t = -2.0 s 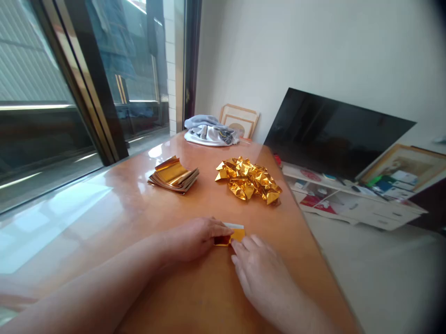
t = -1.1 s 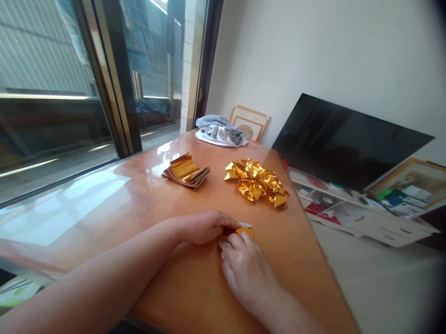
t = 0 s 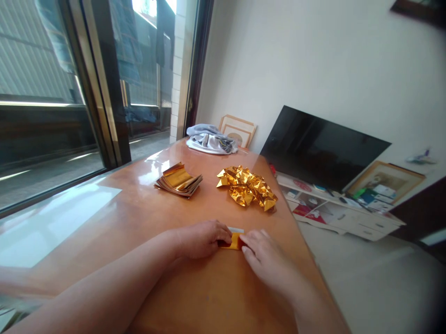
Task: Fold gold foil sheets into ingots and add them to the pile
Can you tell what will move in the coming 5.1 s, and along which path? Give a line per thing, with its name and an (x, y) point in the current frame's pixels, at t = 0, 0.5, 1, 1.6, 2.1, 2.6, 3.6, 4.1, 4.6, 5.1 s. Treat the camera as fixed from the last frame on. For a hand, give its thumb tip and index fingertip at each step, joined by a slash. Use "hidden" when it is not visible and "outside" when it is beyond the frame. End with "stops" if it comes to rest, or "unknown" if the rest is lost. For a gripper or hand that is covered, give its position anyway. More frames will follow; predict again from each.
gold foil sheet: (232, 239) (232, 239) (217, 240) (220, 239) (221, 237) (218, 238) (219, 232) (221, 233) stops
left hand: (216, 245)/(230, 254) (214, 245)/(229, 248) (224, 229)/(230, 226) (218, 230)/(225, 227) (208, 233)/(215, 236) (209, 237)/(215, 237) (206, 233)/(213, 234) (211, 230)/(213, 232) (215, 227)/(213, 230) (214, 228)/(213, 230)
right hand: (247, 246)/(239, 243) (252, 242)/(243, 241) (222, 248)/(221, 242) (229, 243)/(222, 238) (224, 246)/(223, 243) (222, 247)/(220, 239) (226, 235)/(225, 242) (229, 233)/(229, 239) (229, 234)/(229, 236) (230, 242)/(223, 239)

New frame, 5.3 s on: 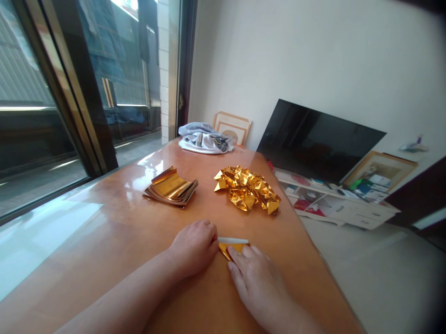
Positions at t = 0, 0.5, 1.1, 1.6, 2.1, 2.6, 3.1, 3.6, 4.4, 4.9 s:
gold foil sheet: (228, 247) (229, 246) (233, 246) (235, 247) (236, 248) (239, 250) (238, 251) (241, 250) stops
left hand: (215, 241)/(213, 245) (218, 240)/(213, 243) (220, 247)/(228, 249) (223, 258)/(227, 264) (224, 258)/(227, 263) (231, 253)/(228, 252) (217, 244)/(223, 239) (228, 247)/(232, 252) (239, 256)/(234, 263) (235, 254)/(232, 262)
right hand: (234, 264)/(226, 251) (235, 263)/(227, 250) (235, 262)/(228, 253) (239, 262)/(231, 257) (241, 272)/(233, 266) (247, 277)/(237, 268) (248, 280)/(237, 273) (247, 278)/(237, 276) (261, 266)/(252, 254) (256, 257)/(248, 257)

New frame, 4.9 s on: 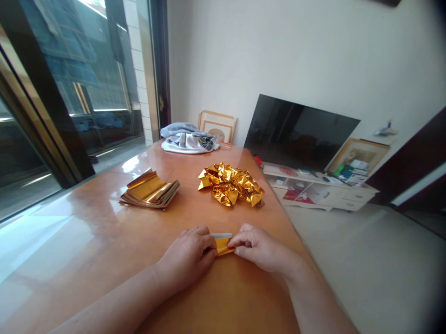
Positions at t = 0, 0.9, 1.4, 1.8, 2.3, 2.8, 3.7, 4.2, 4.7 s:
left hand: (215, 250)/(213, 259) (214, 255)/(213, 257) (211, 254)/(214, 259) (208, 256)/(215, 265) (210, 250)/(217, 259) (214, 253)/(222, 260) (212, 259)/(219, 264) (209, 265)/(212, 271) (206, 262)/(216, 267)
right hand: (237, 251)/(229, 251) (222, 240)/(224, 244) (220, 241)/(222, 243) (221, 241)/(225, 241) (222, 240)/(225, 242) (235, 245)/(229, 243) (227, 240)/(230, 242) stops

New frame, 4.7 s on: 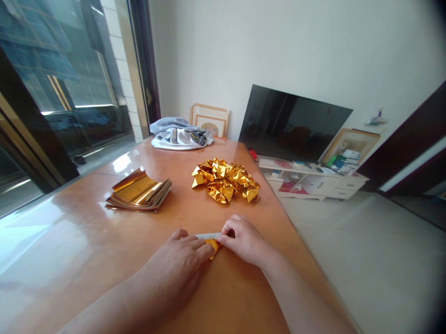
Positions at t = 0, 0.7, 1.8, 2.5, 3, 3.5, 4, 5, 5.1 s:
left hand: (201, 265)/(212, 269) (207, 264)/(215, 270) (209, 265)/(221, 270) (206, 266)/(219, 273) (204, 266)/(221, 267) (193, 266)/(213, 254) (196, 264)/(214, 256) (201, 263)/(218, 267) (204, 262)/(217, 266)
right hand: (220, 238)/(225, 240) (220, 238)/(225, 240) (228, 234)/(231, 231) (214, 237)/(222, 237) (225, 238)/(230, 241) (222, 248)/(227, 252) (217, 257)/(220, 259) (232, 234)/(236, 236) (232, 232)/(234, 233)

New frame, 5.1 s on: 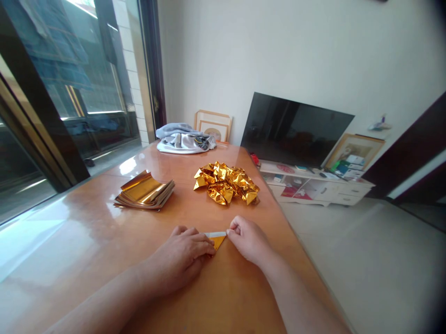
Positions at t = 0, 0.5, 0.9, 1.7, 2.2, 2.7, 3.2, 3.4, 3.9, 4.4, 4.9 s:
gold foil sheet: (216, 240) (213, 244) (210, 245) (211, 248) (210, 247) (210, 246) (211, 244) (211, 241) (210, 241) (210, 243) (224, 224)
left hand: (203, 258)/(215, 261) (204, 244)/(211, 245) (204, 244)/(205, 232) (201, 244)/(202, 244) (200, 241)/(201, 240) (201, 244)/(201, 241) (207, 241)/(207, 243) (209, 238)/(208, 245) (208, 238)/(203, 243) (209, 245)/(208, 248) (222, 219)/(214, 223)
right hand: (231, 231)/(233, 233) (222, 239)/(222, 234) (223, 239)/(219, 234) (225, 240)/(222, 241) (222, 239)/(222, 239) (223, 239)/(219, 237) (217, 241)/(216, 246) (218, 237)/(217, 243) (224, 234)/(227, 243) (226, 235)/(227, 244) (239, 219)/(240, 228)

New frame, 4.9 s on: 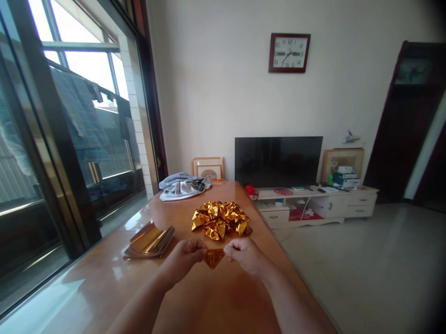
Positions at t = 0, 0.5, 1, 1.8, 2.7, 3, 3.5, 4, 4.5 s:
gold foil sheet: (214, 257) (213, 268) (212, 266) (213, 268) (214, 266) (215, 259) (213, 260) (212, 257) (211, 255)
left hand: (210, 251)/(206, 257) (212, 260)/(210, 266) (207, 259)/(207, 265) (204, 250)/(205, 257) (204, 250)/(202, 250) (208, 254)/(210, 256) (209, 251)/(211, 251) (210, 249)/(209, 253) (210, 249)/(209, 254)
right hand: (227, 250)/(230, 259) (214, 263)/(215, 267) (221, 261)/(225, 269) (214, 263)/(217, 269) (214, 260)/(217, 264) (217, 253)/(219, 259) (216, 256)/(216, 262) stops

